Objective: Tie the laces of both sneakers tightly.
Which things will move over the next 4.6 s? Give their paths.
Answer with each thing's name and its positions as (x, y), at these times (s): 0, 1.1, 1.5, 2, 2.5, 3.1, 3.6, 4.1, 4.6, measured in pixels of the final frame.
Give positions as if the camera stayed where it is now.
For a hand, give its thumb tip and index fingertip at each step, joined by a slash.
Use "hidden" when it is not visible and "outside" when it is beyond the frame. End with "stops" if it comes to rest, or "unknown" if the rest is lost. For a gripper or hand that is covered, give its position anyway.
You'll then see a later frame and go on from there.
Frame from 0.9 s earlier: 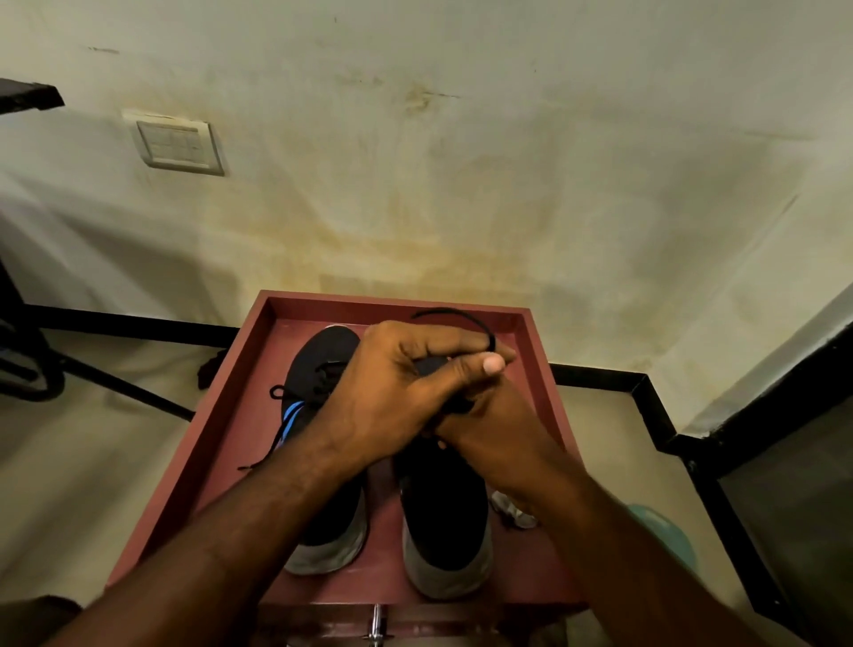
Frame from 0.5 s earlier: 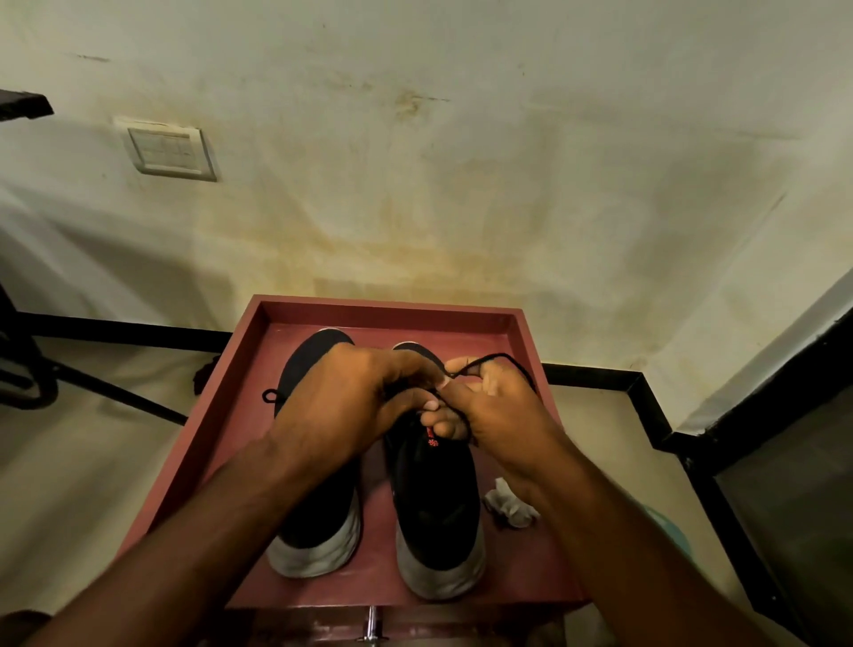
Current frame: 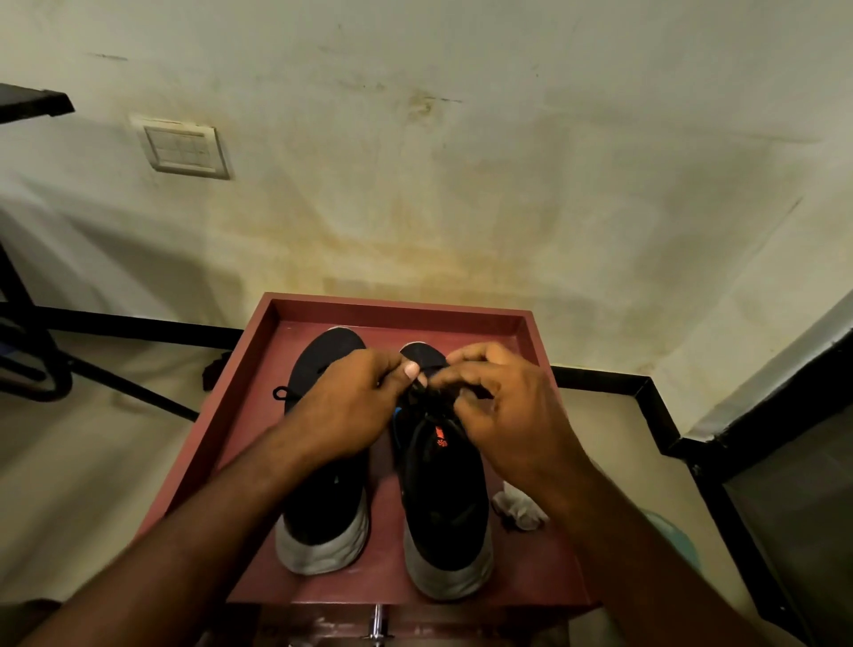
left hand: (418, 363)/(417, 396) (418, 359)/(400, 393) (425, 361)/(401, 403) (350, 395)/(331, 400) (433, 375)/(442, 358) (449, 399)/(446, 381) (415, 377)/(410, 362) (417, 373)/(412, 360) (431, 372)/(434, 351)
right hand: (462, 394)/(432, 380) (570, 362)/(582, 354) (436, 405)/(434, 383) (538, 448)/(554, 451) (484, 343)/(464, 356) (453, 382)/(456, 369) (533, 383)/(508, 389) (530, 345)/(515, 380) (460, 369)/(444, 357)

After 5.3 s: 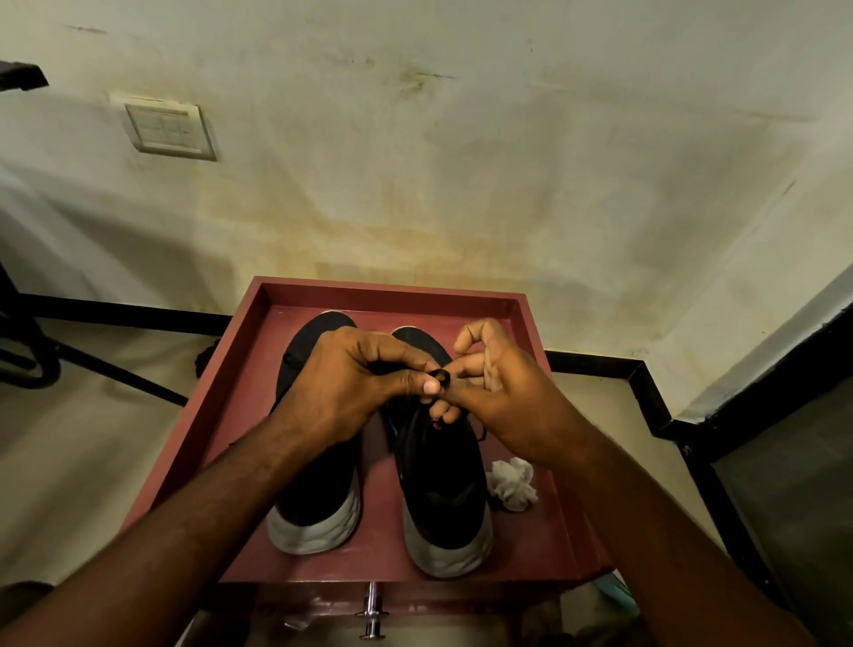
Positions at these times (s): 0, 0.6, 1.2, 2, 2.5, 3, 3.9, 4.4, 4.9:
black sneaker with grey sole: (317, 448) (317, 448) (317, 448) (317, 430) (331, 447) (324, 469) (319, 471) (326, 450) (347, 399)
black sneaker with grey sole: (440, 454) (436, 451) (436, 452) (430, 452) (425, 448) (425, 467) (420, 469) (424, 448) (429, 395)
left hand: (436, 383)/(438, 367) (419, 368)/(423, 393) (383, 391)/(375, 392) (350, 480)/(322, 451) (385, 510)/(351, 484) (375, 521)/(358, 479) (386, 502)/(357, 410) (325, 507)/(323, 473) (333, 445)/(343, 422)
right hand: (438, 382)/(455, 354) (452, 367)/(437, 359) (491, 399)/(515, 410) (455, 454)/(481, 457) (443, 459)/(450, 444) (448, 458)/(468, 477) (421, 480)/(424, 415) (416, 493)/(431, 482) (412, 426)/(429, 420)

